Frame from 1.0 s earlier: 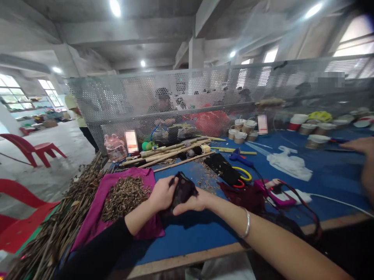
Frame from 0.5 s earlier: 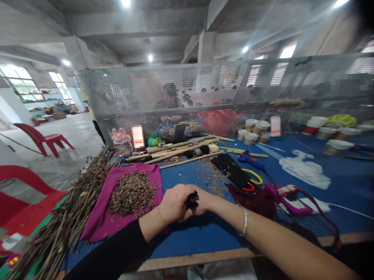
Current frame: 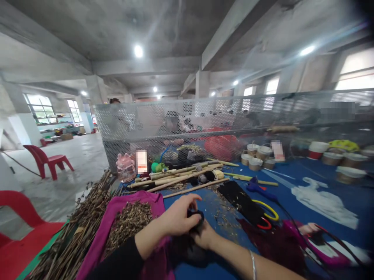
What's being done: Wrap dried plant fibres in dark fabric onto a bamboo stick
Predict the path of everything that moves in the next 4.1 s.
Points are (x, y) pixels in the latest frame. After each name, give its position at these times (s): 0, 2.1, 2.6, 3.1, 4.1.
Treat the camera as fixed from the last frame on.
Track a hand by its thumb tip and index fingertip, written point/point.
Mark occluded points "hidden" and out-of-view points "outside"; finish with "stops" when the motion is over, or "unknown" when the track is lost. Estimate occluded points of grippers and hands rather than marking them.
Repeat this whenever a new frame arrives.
dark camouflage fabric: (192, 229) hidden (232, 216) (237, 226) (250, 251)
left hand: (196, 218)/(200, 203) (197, 212)/(194, 195) (174, 231)/(170, 214) (211, 222)/(203, 205) (183, 212)/(168, 202)

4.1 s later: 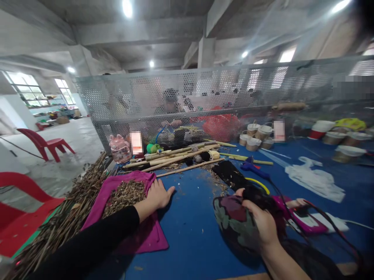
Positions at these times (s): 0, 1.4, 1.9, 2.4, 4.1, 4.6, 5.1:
dark camouflage fabric: (236, 221) (180, 193) (187, 194) (183, 188) (186, 199) (184, 200) (183, 204)
left hand: (176, 188)/(162, 179) (160, 199)/(167, 178) (190, 213)/(191, 181) (185, 207)/(192, 191) (181, 210)/(187, 186) (192, 212)/(192, 200) (183, 190)/(184, 189)
right hand: (240, 210)/(238, 213) (180, 188)/(176, 187) (181, 188)/(181, 191) (177, 178)/(182, 186) (178, 182)/(178, 188) unknown

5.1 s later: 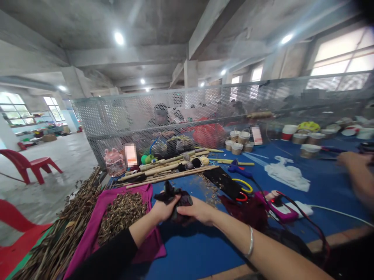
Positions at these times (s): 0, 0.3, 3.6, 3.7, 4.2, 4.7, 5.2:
dark camouflage fabric: (178, 206) (171, 206) (182, 203) (181, 206) (175, 213) (173, 216) (177, 219)
right hand: (180, 207)/(175, 198) (178, 215)/(168, 195) (187, 173)/(184, 175) (190, 175)/(187, 177) (178, 195)/(175, 196) (177, 207)/(178, 191) (186, 200)/(187, 202)

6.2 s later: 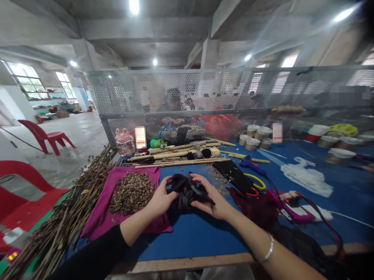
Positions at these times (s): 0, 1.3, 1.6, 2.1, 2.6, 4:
dark camouflage fabric: (186, 193) (194, 217) (195, 219) (194, 217) (192, 215) (190, 213)
left hand: (180, 192)/(176, 177) (191, 167)/(193, 176) (192, 174)/(194, 182) (189, 180)/(189, 184) (177, 172)/(176, 169) (169, 169)/(173, 167)
right hand: (194, 203)/(192, 182) (199, 174)/(202, 171) (197, 182)/(198, 175) (204, 180)/(196, 173) (204, 181)/(196, 177) (194, 184)/(193, 180)

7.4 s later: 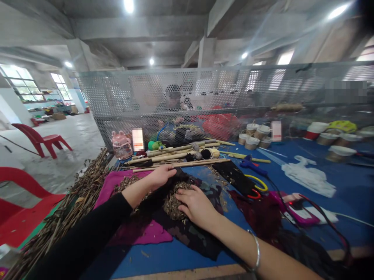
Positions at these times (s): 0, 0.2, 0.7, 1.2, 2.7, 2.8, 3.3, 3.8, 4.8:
dark camouflage fabric: (188, 215) (192, 219) (194, 216) (178, 204) (180, 202) (179, 202) (183, 206) (182, 192) (182, 192)
clump of dried plant fibres: (177, 201) (182, 209) (187, 205) hidden hidden hidden (184, 198) hidden hidden
left hand: (176, 172)/(177, 176) (181, 186)/(181, 191) (181, 187)/(180, 191) (177, 179)/(177, 186) (175, 192)/(179, 185) (178, 190)/(183, 177) (183, 181)/(184, 180) unknown
right hand: (180, 207)/(174, 199) (180, 207)/(178, 203) (223, 247)/(200, 234) (180, 184)/(178, 188) (181, 180)/(179, 186) (182, 181)/(178, 185) (190, 222)/(179, 213) (187, 185)/(181, 186) (191, 186)/(183, 187)

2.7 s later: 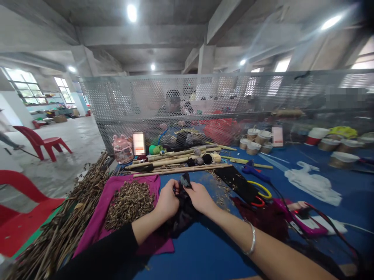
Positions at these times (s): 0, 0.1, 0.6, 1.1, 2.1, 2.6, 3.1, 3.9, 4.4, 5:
dark camouflage fabric: (182, 208) (181, 209) (185, 213) (185, 198) (185, 198) (188, 205) (188, 199) (185, 205) (187, 217) (192, 195)
left hand: (176, 198)/(181, 190) (180, 196)/(185, 183) (185, 187)/(186, 185) unknown
right hand: (183, 186)/(181, 192) (184, 187)/(180, 191) (193, 230)/(182, 222) (189, 191)/(183, 192) (194, 192)/(185, 193) (190, 199)/(185, 195) (193, 201)/(186, 199) (184, 233)/(172, 184) (173, 224)/(173, 219) (192, 186)/(191, 184)

